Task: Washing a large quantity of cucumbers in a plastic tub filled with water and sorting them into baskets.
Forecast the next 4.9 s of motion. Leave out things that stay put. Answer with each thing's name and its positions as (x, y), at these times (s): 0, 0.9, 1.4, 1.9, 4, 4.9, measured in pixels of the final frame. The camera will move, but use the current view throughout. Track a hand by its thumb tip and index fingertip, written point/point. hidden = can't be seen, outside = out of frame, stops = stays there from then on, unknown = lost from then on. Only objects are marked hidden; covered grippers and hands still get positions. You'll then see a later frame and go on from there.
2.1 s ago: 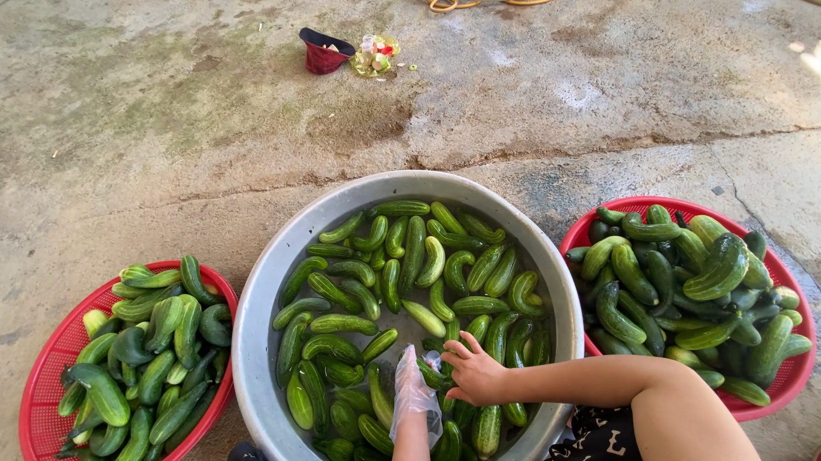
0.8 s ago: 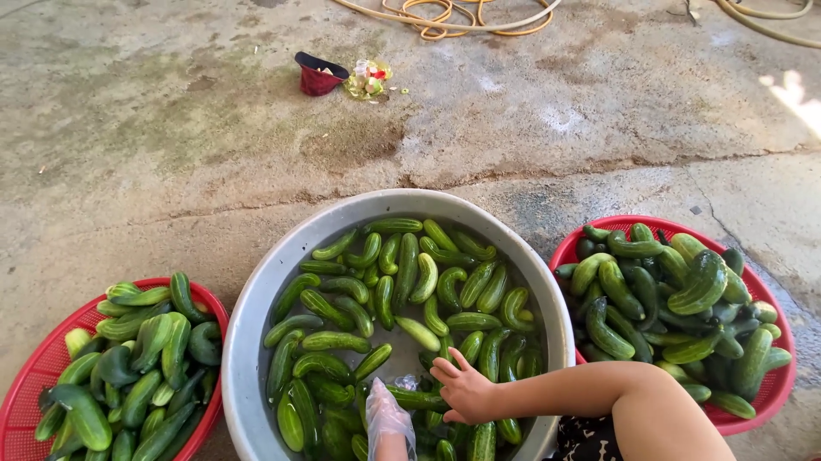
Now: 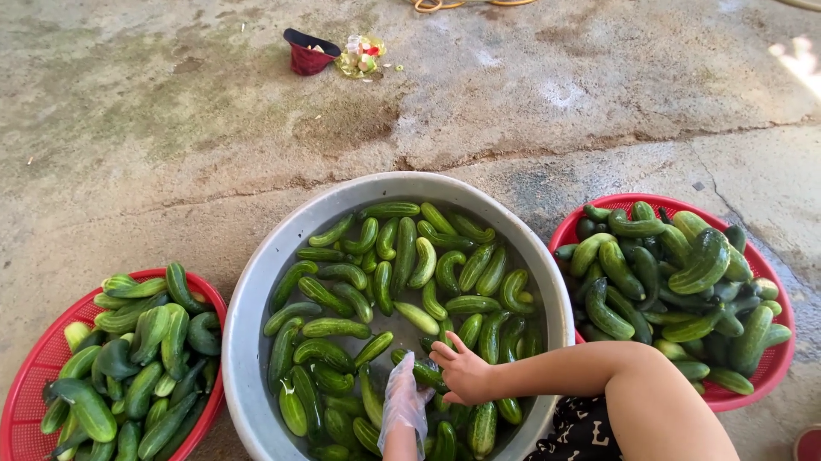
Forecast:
long green cucumber: (425, 373) (432, 391) (421, 373) (433, 374) (424, 369) (439, 367)
left hand: (406, 355)/(413, 356) (396, 390)/(405, 391) (386, 347)/(394, 347) (414, 352)/(423, 356) (406, 338)/(409, 352) (417, 341)/(428, 349)
right hand: (448, 400)/(459, 376) (458, 413)/(465, 391) (448, 394)/(463, 376) (448, 399)/(463, 378) unknown

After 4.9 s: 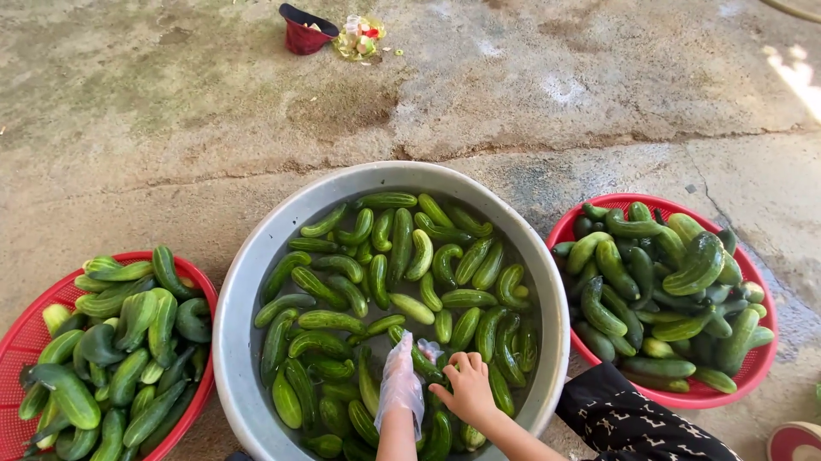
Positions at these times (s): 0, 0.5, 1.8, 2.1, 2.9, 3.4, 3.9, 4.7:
long green cucumber: (426, 366) (422, 386) (704, 246) (659, 286) (660, 354) stops
left hand: (403, 336)/(415, 343) (392, 356)/(400, 360) (357, 333)/(350, 330) (357, 335)/(356, 332) (428, 345)/(414, 344) (431, 378)/(417, 370) (424, 374)/(421, 380) (374, 340)/(387, 356)
right hand: (432, 388)/(446, 377) (430, 409)/(443, 406) (685, 236)/(709, 251) (683, 274)/(716, 284) (576, 301)/(595, 298) (418, 372)/(428, 349) (417, 362)/(422, 338) (413, 383)/(418, 354)

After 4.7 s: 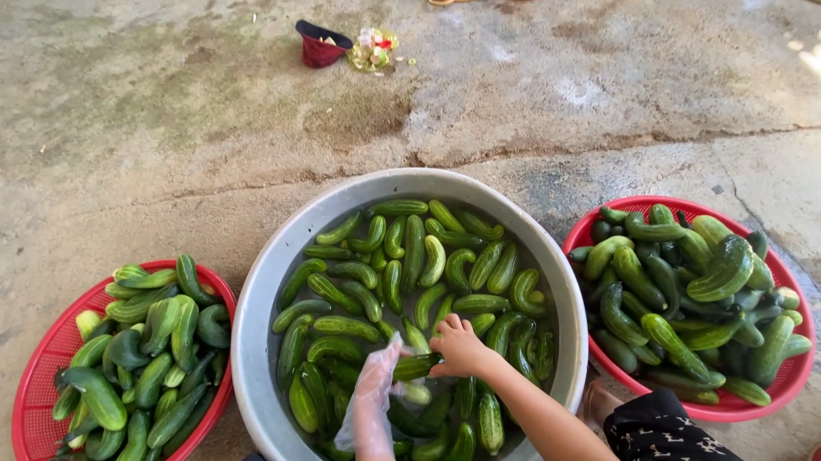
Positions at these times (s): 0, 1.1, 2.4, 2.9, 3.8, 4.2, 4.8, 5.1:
left hand: (395, 333)/(407, 349) (399, 340)/(405, 341) (372, 346)/(384, 349) (386, 344)/(393, 343) (381, 344)/(388, 351) (381, 345)/(388, 344) (392, 344)/(398, 344) (370, 341)/(387, 329)
right hand: (432, 375)/(436, 349) (436, 374)/(428, 359) (414, 363)/(430, 355) (433, 383)/(436, 357) (429, 365)/(447, 359) (434, 374)/(444, 359) (418, 367)/(437, 369) (417, 356)/(435, 359)

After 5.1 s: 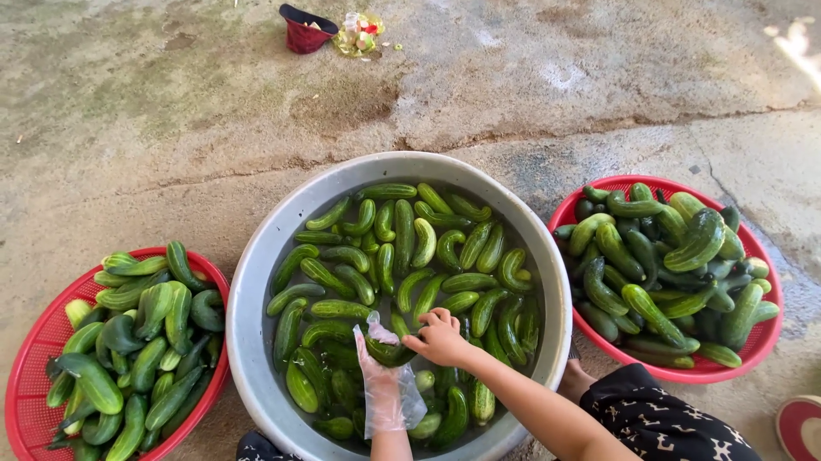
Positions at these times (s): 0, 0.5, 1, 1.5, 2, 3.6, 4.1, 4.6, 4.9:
dark curved cucumber: (390, 353) (413, 353) (400, 363) (404, 355) (404, 352) hidden hidden (665, 296) (665, 296)
left hand: (360, 329)/(377, 316) (405, 338)/(408, 334) (379, 327)/(392, 337) (382, 354)/(377, 341) (375, 332)/(391, 335) (361, 331)/(368, 329) (364, 323)/(371, 315) (414, 329)/(385, 339) (418, 338)/(410, 355)
right hand: (407, 342)/(425, 345) (410, 369)/(425, 352) (407, 363)/(427, 358) (419, 372)/(428, 350) (411, 362)/(427, 353) (680, 271)/(709, 264) (623, 262)/(652, 259) (445, 321)/(460, 308) (425, 361)/(431, 345)

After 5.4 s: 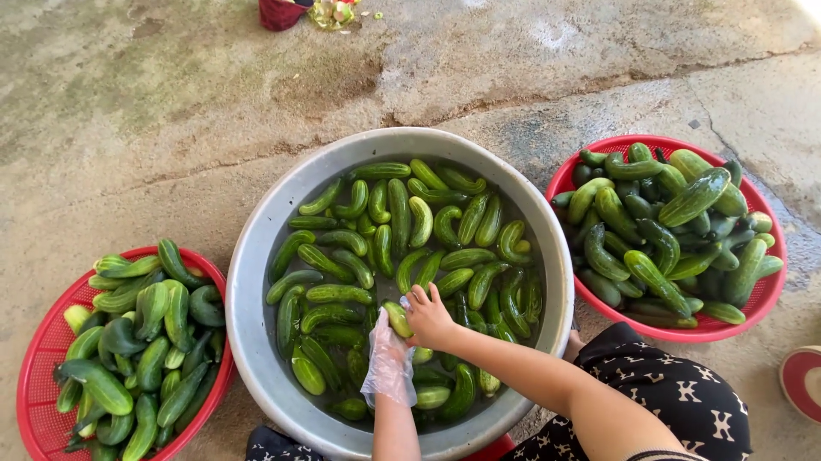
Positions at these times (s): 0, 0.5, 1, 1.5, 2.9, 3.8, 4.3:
short pale green cucumber: (398, 320) (395, 331) (402, 333) (400, 361) (390, 324) (384, 337) (381, 336)
left hand: (382, 303)/(396, 305) (369, 307)/(382, 313) (386, 304)/(396, 314) (422, 333)/(419, 337) (365, 310)/(382, 322) (368, 316)/(384, 322) (356, 315)/(364, 318)
right hand: (410, 344)/(411, 310) (406, 354)/(408, 329) (419, 349)/(408, 322) (428, 326)/(420, 308) (410, 329)/(413, 316) (397, 349)/(402, 332) (397, 347)/(406, 327)

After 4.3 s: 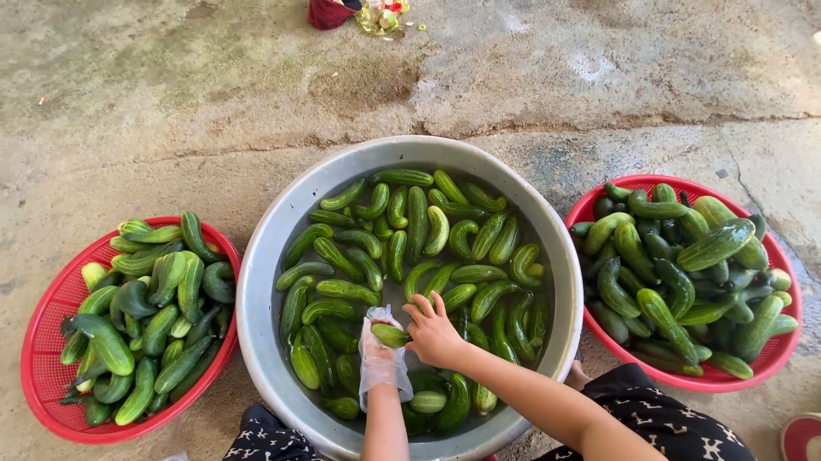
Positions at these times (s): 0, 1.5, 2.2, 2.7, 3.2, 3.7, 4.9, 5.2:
short pale green cucumber: (390, 334) (402, 327) (396, 338) (397, 339) (401, 338) (408, 335) (679, 266) (684, 265)
left hand: (366, 310)/(374, 314) (390, 302)/(403, 310) (357, 314)/(370, 319) (381, 304)/(392, 306) (383, 318)/(390, 318) (383, 318)/(391, 322) (360, 345)/(332, 356) (370, 344)/(353, 357)
right hand: (406, 348)/(418, 330) (417, 345)/(420, 326) (413, 354)/(414, 333) (414, 357)/(415, 339) (415, 356)/(415, 338) (427, 340)/(434, 328) (701, 306)/(719, 306) (693, 310)/(707, 308)

